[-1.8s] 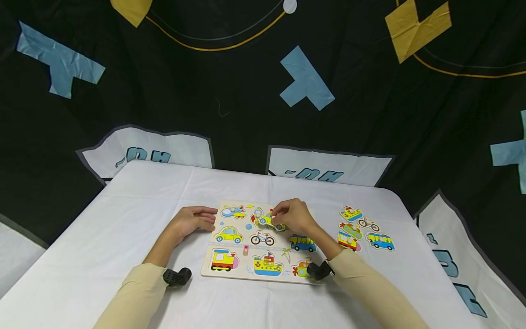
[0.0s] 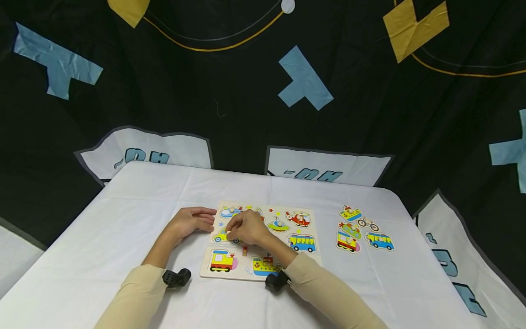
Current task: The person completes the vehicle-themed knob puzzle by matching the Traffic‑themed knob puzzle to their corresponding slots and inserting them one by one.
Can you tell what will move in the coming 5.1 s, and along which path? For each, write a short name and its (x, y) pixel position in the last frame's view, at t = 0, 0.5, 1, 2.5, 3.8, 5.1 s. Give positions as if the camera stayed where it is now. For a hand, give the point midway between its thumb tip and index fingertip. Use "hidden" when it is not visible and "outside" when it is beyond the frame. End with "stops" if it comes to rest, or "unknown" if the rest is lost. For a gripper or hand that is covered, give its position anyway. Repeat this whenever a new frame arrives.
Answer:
right hand: (221, 234) (223, 232) (245, 216) (338, 206) (358, 220) (354, 216)

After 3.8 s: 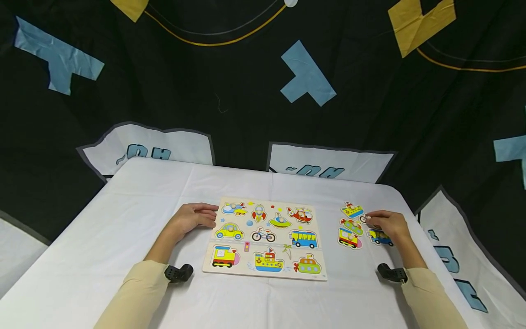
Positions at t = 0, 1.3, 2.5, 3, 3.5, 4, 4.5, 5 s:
bicycle puzzle piece: (367, 220) (364, 217) (314, 217) (291, 223) (272, 231) (263, 234) stops
right hand: (360, 217) (356, 213) (306, 214) (283, 221) (264, 229) (257, 233) stops

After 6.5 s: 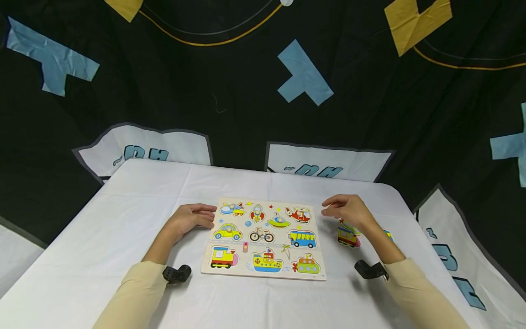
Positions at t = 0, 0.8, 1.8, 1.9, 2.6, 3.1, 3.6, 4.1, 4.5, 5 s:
blue and yellow bus puzzle piece: (387, 235) (387, 235) (379, 236) (379, 236) (378, 235) (364, 227) (338, 226) (316, 234) (307, 238) (301, 239)
right hand: (316, 207) (361, 216) (370, 233) (370, 233) (371, 232) (357, 223) (331, 224) (309, 231) (301, 235) (295, 237)

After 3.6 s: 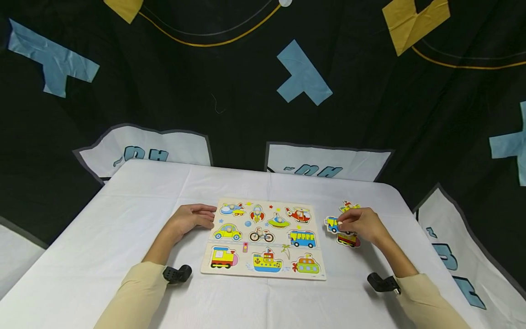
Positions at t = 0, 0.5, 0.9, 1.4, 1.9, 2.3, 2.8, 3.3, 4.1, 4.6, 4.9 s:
blue and yellow bus puzzle piece: (338, 226) (316, 234) (307, 238) (301, 238) stops
right hand: (331, 223) (309, 231) (301, 235) (295, 236) (294, 237) (297, 235) (316, 227) (331, 228) (340, 237) (340, 236) (336, 232)

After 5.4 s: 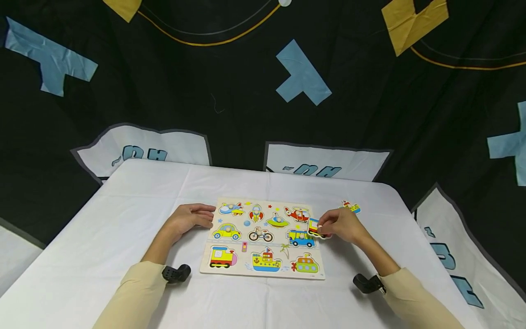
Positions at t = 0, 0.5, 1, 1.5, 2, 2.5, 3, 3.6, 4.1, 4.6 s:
red and yellow train puzzle piece: (318, 228) (291, 230) (262, 236) (241, 243) (226, 253) (220, 257) stops
right hand: (312, 228) (285, 228) (257, 235) (237, 242) (222, 253) (216, 256) (216, 257) (231, 246) (255, 229) (290, 209)

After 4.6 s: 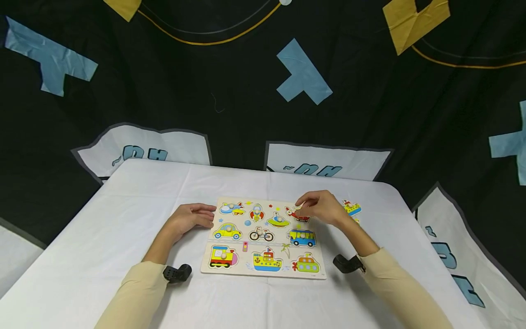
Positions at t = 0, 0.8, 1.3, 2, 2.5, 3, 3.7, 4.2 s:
yellow and blue ship puzzle piece: (352, 209) (352, 209) (352, 209) (349, 208) (348, 209) (349, 208) (342, 208) (325, 213)
right hand: (290, 209) (332, 198) (343, 199) (342, 204) (342, 204) (342, 204) (335, 202) (319, 208)

